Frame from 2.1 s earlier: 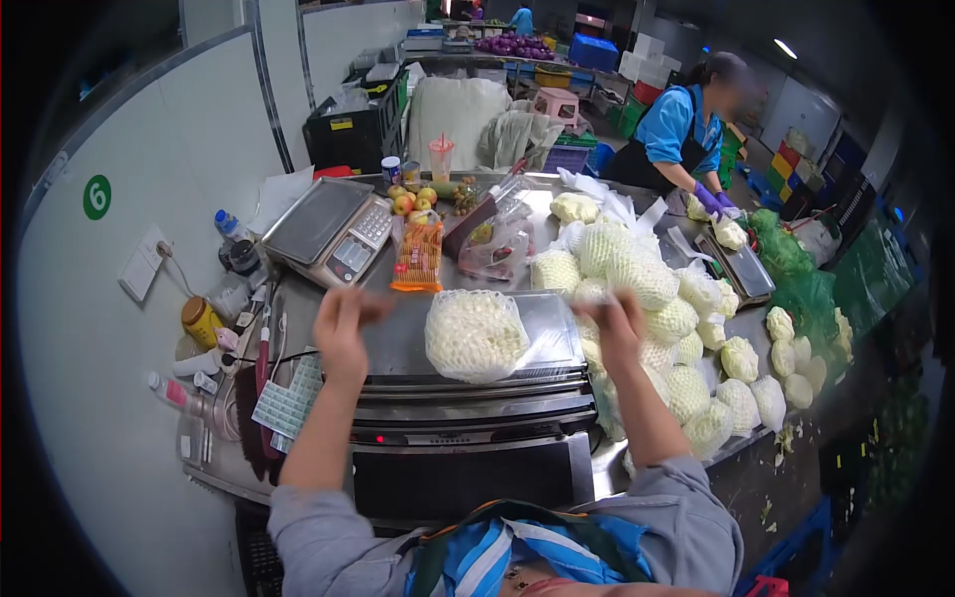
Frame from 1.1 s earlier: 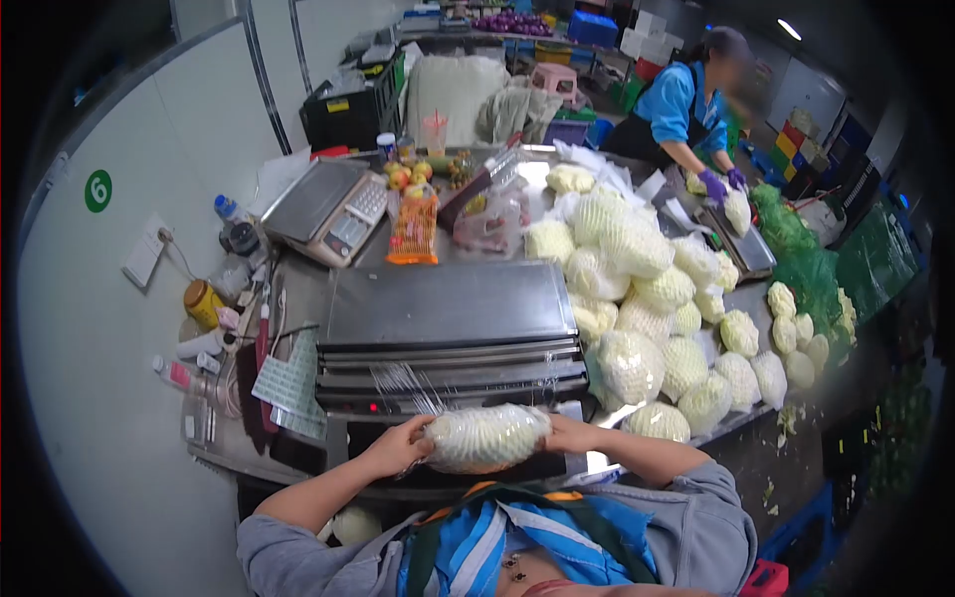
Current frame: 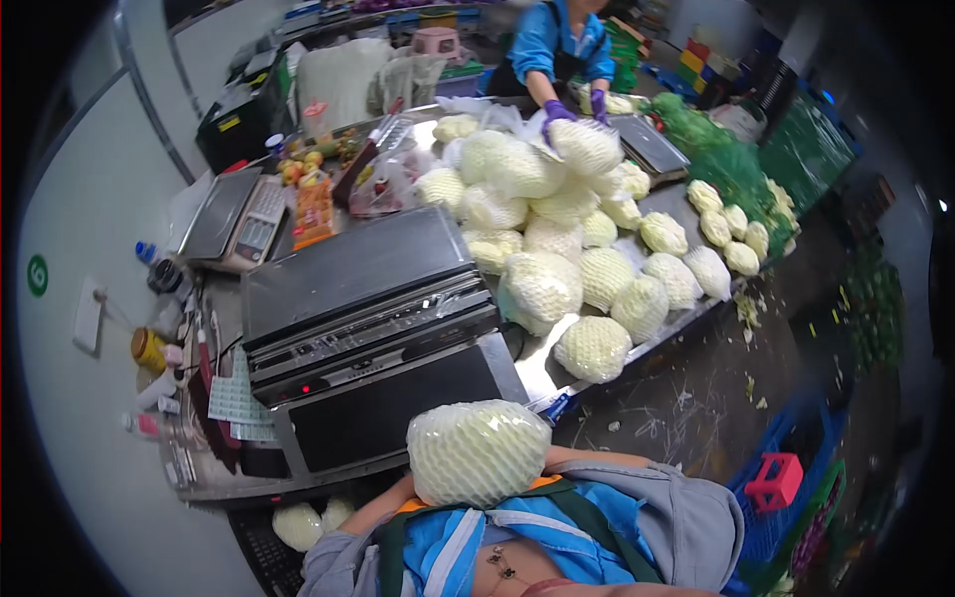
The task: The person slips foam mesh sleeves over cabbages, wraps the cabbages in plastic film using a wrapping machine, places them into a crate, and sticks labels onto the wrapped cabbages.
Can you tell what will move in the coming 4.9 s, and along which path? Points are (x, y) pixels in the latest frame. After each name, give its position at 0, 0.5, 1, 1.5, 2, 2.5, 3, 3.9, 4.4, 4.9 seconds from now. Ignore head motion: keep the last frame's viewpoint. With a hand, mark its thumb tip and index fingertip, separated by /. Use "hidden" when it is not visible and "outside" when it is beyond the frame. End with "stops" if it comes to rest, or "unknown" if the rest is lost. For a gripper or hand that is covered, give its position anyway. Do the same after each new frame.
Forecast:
cabbage in white foam mesh: (477, 452) (577, 393) (630, 239) (609, 252) stops
cabbage in white foam mesh: (640, 306) (640, 306) (640, 306) (647, 308) (669, 269) (380, 244) (352, 259) (351, 257) (374, 341) (408, 404)
clear plastic film: hidden hidden hidden hidden hidden hidden (369, 317) (352, 257) (370, 332) (406, 407)
left hand: (461, 428)/(484, 439) (528, 403)/(534, 402) (529, 393)/(531, 391) (529, 389)/(532, 388) (532, 389)/(537, 378) (334, 244)/(352, 240) (278, 345)/(296, 337) (333, 301)/(317, 244) (354, 397)/(330, 336) (343, 437)/(363, 451)
right hand: (500, 453)/(490, 452) (619, 376)/(602, 359) (660, 241)/(645, 242) (653, 316)/(647, 262) (681, 285)/(686, 255) (413, 247)/(417, 216) (466, 281)/(451, 272) (402, 285)/(371, 213) (418, 345)/(397, 301) (475, 380)/(475, 392)

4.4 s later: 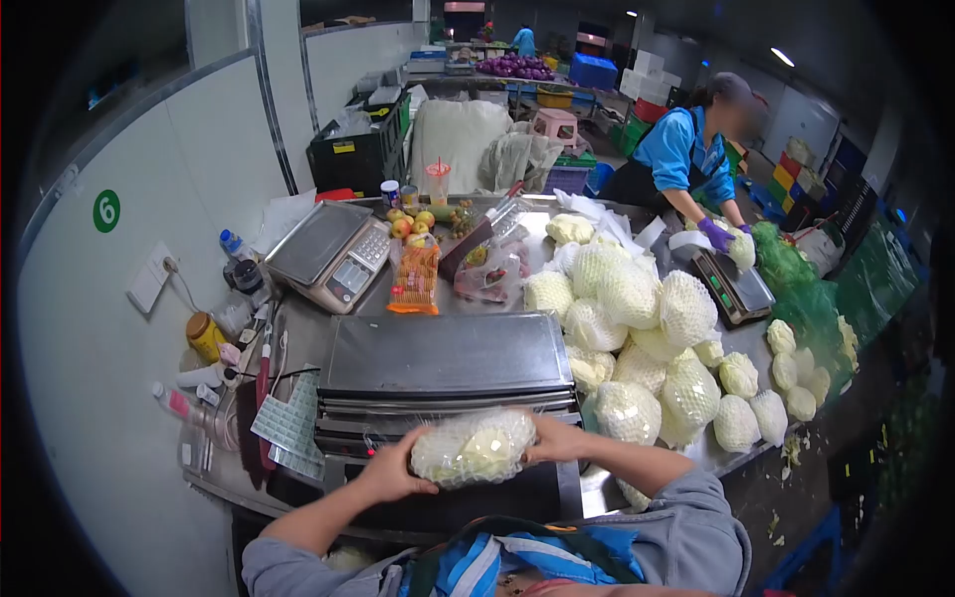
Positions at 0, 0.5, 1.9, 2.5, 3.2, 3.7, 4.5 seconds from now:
cabbage in white foam mesh: (473, 448) (476, 502) (694, 516) (716, 463) stops
stack of blue and white labels: hidden hidden (605, 529) (599, 526) (651, 553) (648, 536) (696, 523)
blue and white label: hidden hidden hidden hidden (657, 551) (668, 473) (672, 472)
clear plastic film: (473, 440) (476, 505) hidden hidden hidden hidden hidden
left hand: (442, 496)/(429, 431) (403, 514)/(417, 530) (610, 553)/(598, 541) (607, 531)/(604, 535) (646, 553)/(644, 535) (648, 538)/(652, 533) (700, 503)/(695, 501)
right hand: (519, 466)/(504, 415) (550, 498)/(545, 507) (742, 502)/(727, 494) (724, 474)/(731, 461) (669, 555)/(666, 549) (672, 465)/(672, 458) (714, 509)/(706, 501)

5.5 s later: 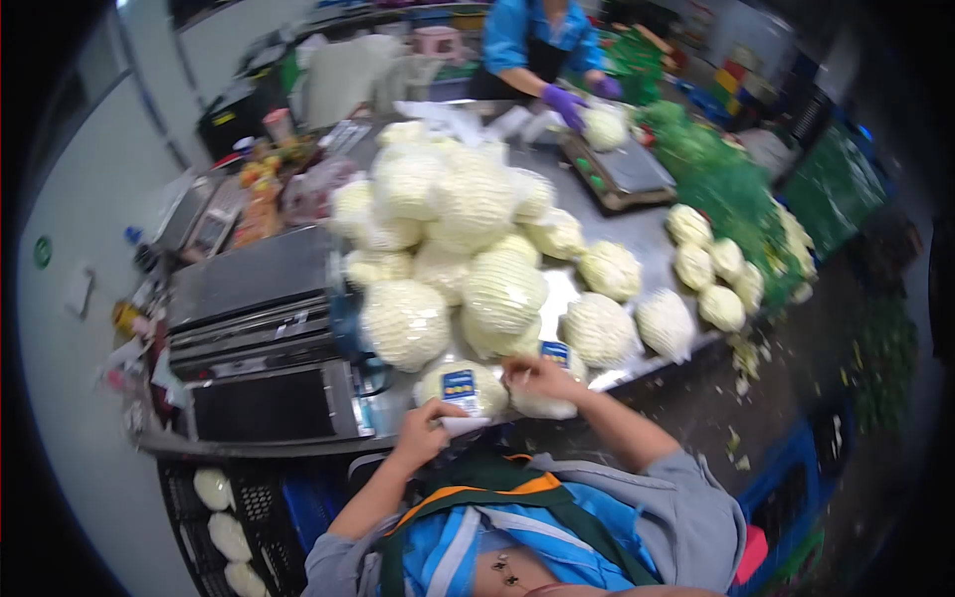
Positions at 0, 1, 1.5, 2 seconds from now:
stack of blue and white labels: (461, 425) (478, 394) (467, 418) (421, 424)
blue and white label: hidden (491, 373) (512, 275) (499, 278)
left hand: (446, 425)/(457, 414) (457, 387)/(447, 394) (443, 405)/(446, 398) (396, 417)/(390, 430)
right hand: (512, 385)/(505, 367) (500, 367)/(500, 356) (513, 259)/(526, 248) (429, 409)/(423, 400)

